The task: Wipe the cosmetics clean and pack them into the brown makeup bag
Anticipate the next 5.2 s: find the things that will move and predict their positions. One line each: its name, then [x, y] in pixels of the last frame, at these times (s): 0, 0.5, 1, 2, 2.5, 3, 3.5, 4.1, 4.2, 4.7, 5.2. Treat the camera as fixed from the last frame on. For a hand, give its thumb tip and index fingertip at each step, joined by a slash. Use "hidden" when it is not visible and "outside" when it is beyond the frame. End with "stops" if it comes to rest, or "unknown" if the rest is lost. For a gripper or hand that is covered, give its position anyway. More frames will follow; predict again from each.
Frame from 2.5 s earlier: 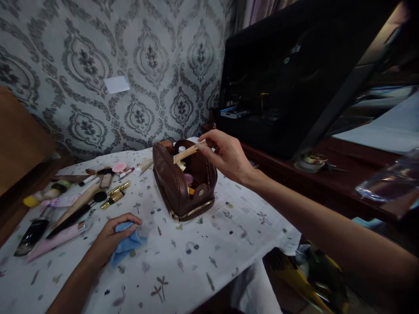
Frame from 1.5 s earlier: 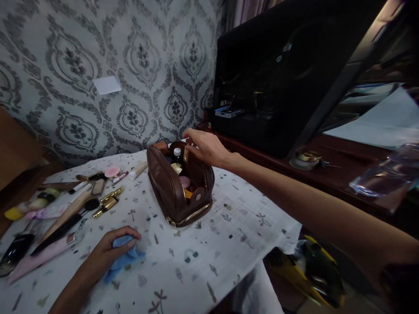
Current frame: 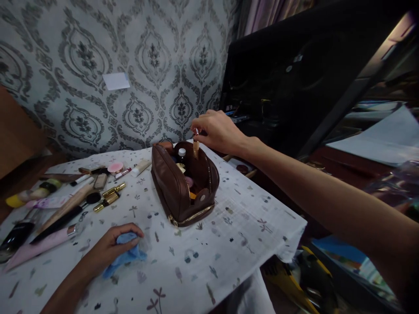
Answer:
beige concealer tube: [196, 145] [196, 156] [195, 156] [197, 157] [196, 157] [192, 158] [195, 158] stops
blue cleaning cloth: [126, 251] [127, 251] [126, 252] [126, 254] [127, 254] [127, 254] [126, 253] [123, 253] [122, 250] [121, 232] [107, 198]
left hand: [140, 237]/[141, 238] [140, 238]/[141, 239] [141, 238]/[143, 240] [142, 239]/[142, 241] [142, 239]/[142, 241] [142, 238]/[143, 240] [142, 239]/[142, 241] [141, 236]/[143, 237] [139, 234]/[140, 233] [121, 219]/[126, 214] [100, 191]/[102, 184]
right hand: [196, 136]/[193, 136] [197, 152]/[196, 149] [195, 151]/[192, 148] [204, 150]/[195, 149] [193, 149]/[195, 150] [188, 152]/[193, 149] [193, 148]/[197, 148] [137, 252]/[142, 247] [134, 241]/[135, 242] [134, 225]/[133, 229] [136, 227]/[134, 232]

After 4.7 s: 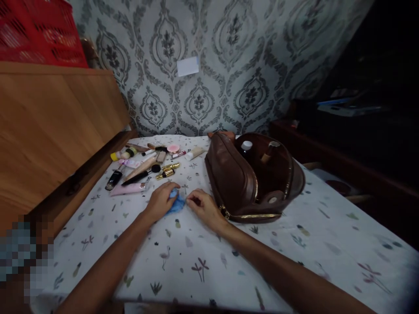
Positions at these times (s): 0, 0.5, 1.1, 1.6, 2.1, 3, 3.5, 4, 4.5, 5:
blue cleaning cloth: [175, 202] [166, 172] [162, 161] [161, 170] [179, 202] [190, 190] [184, 188] [179, 193] [184, 199] [183, 201]
foundation bottle with black cap: [161, 156] [161, 156] [164, 150] [166, 155] [192, 189] [192, 194] [186, 203] [184, 201] [193, 186] [195, 184]
left hand: [177, 192]/[181, 189] [164, 164]/[164, 160] [166, 156]/[160, 153] [166, 161]/[160, 156] [186, 200]/[183, 191] [193, 187]/[195, 176] [189, 179]/[189, 182] [183, 177]/[186, 175] [193, 189]/[191, 188] [193, 193]/[190, 190]
right hand: [187, 201]/[187, 204] [189, 204]/[187, 207] [188, 204]/[187, 207] [188, 201]/[186, 202] [190, 189]/[193, 190] [188, 196]/[190, 190] [184, 205]/[184, 194] [182, 205]/[186, 196] [188, 198]/[193, 191] [192, 190]/[195, 188]

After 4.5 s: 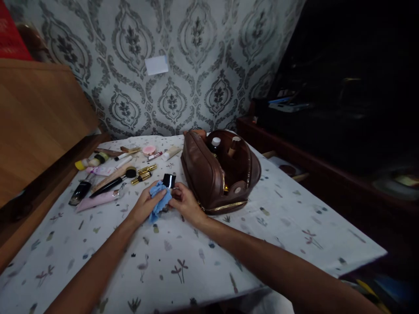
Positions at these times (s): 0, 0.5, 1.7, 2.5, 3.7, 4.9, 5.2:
blue cleaning cloth: [160, 201] [158, 204] [158, 204] [158, 205] [157, 206] [157, 198] [147, 191]
foundation bottle with black cap: [168, 187] [170, 184] [170, 184] [170, 185] [171, 186] [164, 179] [152, 181]
left hand: [167, 189]/[167, 188] [168, 193]/[166, 191] [168, 195]/[166, 188] [169, 195]/[166, 187] [169, 196]/[168, 190] [162, 187]/[160, 189] [145, 185]/[147, 186]
right hand: [163, 200]/[169, 191] [167, 191]/[171, 189] [233, 151]/[223, 151] [235, 157]/[229, 158] [231, 142]/[234, 141] [167, 203]/[165, 184] [153, 200]/[150, 186]

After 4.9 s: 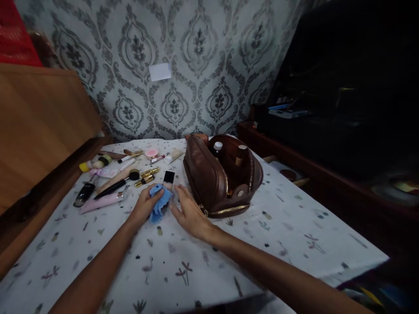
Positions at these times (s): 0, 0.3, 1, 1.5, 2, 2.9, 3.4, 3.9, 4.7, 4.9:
blue cleaning cloth: [160, 201] [150, 194] [136, 157] [140, 156] [141, 155] [141, 153] [158, 164] [168, 181] [158, 167] [152, 169]
foundation bottle with black cap: [168, 182] [155, 184] stops
glittery gold square compact: [136, 154] [136, 154] [136, 154] [144, 149] [144, 150] [142, 151] [167, 162] [175, 169] stops
left hand: [165, 190]/[163, 192] [149, 188]/[150, 189] [132, 157]/[133, 152] [137, 155]/[137, 151] [138, 155]/[138, 152] [142, 155]/[138, 148] [161, 167]/[160, 156] [162, 182]/[170, 178] [154, 166]/[161, 161] [148, 167]/[153, 165]
right hand: [171, 206]/[169, 187] [156, 203]/[153, 189] [155, 210]/[147, 197] [153, 213]/[146, 201] [153, 212]/[145, 205] [152, 211]/[147, 210] [152, 212]/[147, 210] [151, 212]/[148, 214] stops

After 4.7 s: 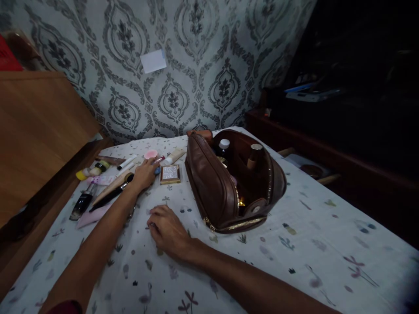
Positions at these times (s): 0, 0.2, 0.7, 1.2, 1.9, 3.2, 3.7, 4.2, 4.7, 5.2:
blue cleaning cloth: [157, 171] [151, 174] [152, 166] [152, 159] [146, 173] [144, 191] [149, 188] [154, 186] [153, 194] [136, 187]
glittery gold square compact: [170, 174] [170, 174] [170, 174] [170, 174] [170, 174] [170, 174] [175, 176] [176, 189] stops
round pink compact: [151, 155] [151, 155] [151, 155] [157, 157] [156, 174] [152, 196] stops
small pink lip gloss tube: [159, 160] [154, 163] [144, 165] hidden hidden hidden [139, 166] stops
left hand: [153, 171]/[161, 164] [146, 172]/[152, 169] [136, 163]/[137, 156] [153, 164]/[156, 154] [151, 170]/[148, 171] [157, 185]/[155, 181] [173, 185]/[171, 168] [165, 179]/[162, 176] [153, 205]/[153, 181] [133, 185]/[134, 172]
right hand: [151, 227]/[146, 230] [151, 227]/[146, 230] [150, 228]/[145, 230] [150, 228]/[146, 230] [150, 228]/[144, 230] [147, 230]/[140, 228] [148, 231]/[138, 229] [148, 231]/[139, 230] [177, 212]/[170, 195] [174, 211]/[171, 192]

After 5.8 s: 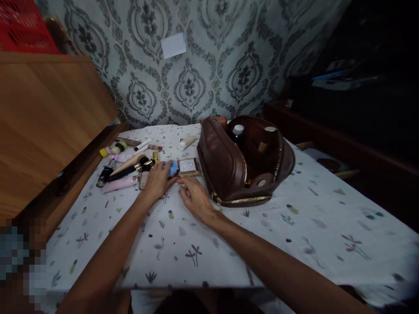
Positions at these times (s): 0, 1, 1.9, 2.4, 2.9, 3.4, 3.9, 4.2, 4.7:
blue cleaning cloth: [172, 169] [168, 178] [189, 162] [179, 169] [188, 187] [183, 195] [169, 193] [177, 188] [168, 186]
glittery gold square compact: [188, 167] [188, 167] [192, 168] [187, 174] [191, 177] [185, 178] [185, 182] [187, 183] [179, 185]
round pink compact: hidden [174, 170] [164, 166] stops
left hand: [175, 176]/[172, 162] [173, 177]/[169, 174] [186, 165]/[189, 160] [183, 168]/[178, 161] [191, 193]/[196, 172] [181, 193]/[195, 188] [177, 188]/[178, 186] [185, 194]/[179, 171] [180, 193]/[175, 174]
right hand: [182, 188]/[173, 184] [183, 188]/[176, 185] [188, 185]/[187, 167] [188, 181]/[189, 163] [195, 168]/[195, 161] [191, 171]/[189, 165] [195, 166]/[188, 166] [192, 168]/[185, 169] [177, 184]/[176, 180]

